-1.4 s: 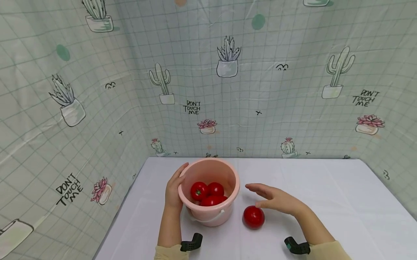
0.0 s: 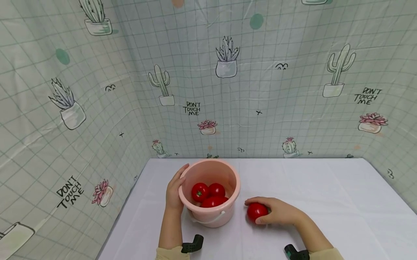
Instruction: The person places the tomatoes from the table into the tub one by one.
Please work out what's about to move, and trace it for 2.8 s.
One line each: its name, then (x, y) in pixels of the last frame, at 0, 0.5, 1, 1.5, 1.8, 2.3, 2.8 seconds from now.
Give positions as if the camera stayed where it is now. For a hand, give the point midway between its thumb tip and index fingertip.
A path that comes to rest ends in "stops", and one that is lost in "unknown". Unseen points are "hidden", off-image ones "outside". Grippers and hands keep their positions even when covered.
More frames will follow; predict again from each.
red tomato: (257, 212) (261, 193) (259, 171) (242, 163) (230, 164) (210, 172) (200, 184)
right hand: (251, 210) (255, 190) (253, 170) (236, 162) (225, 163) (206, 173) (195, 186)

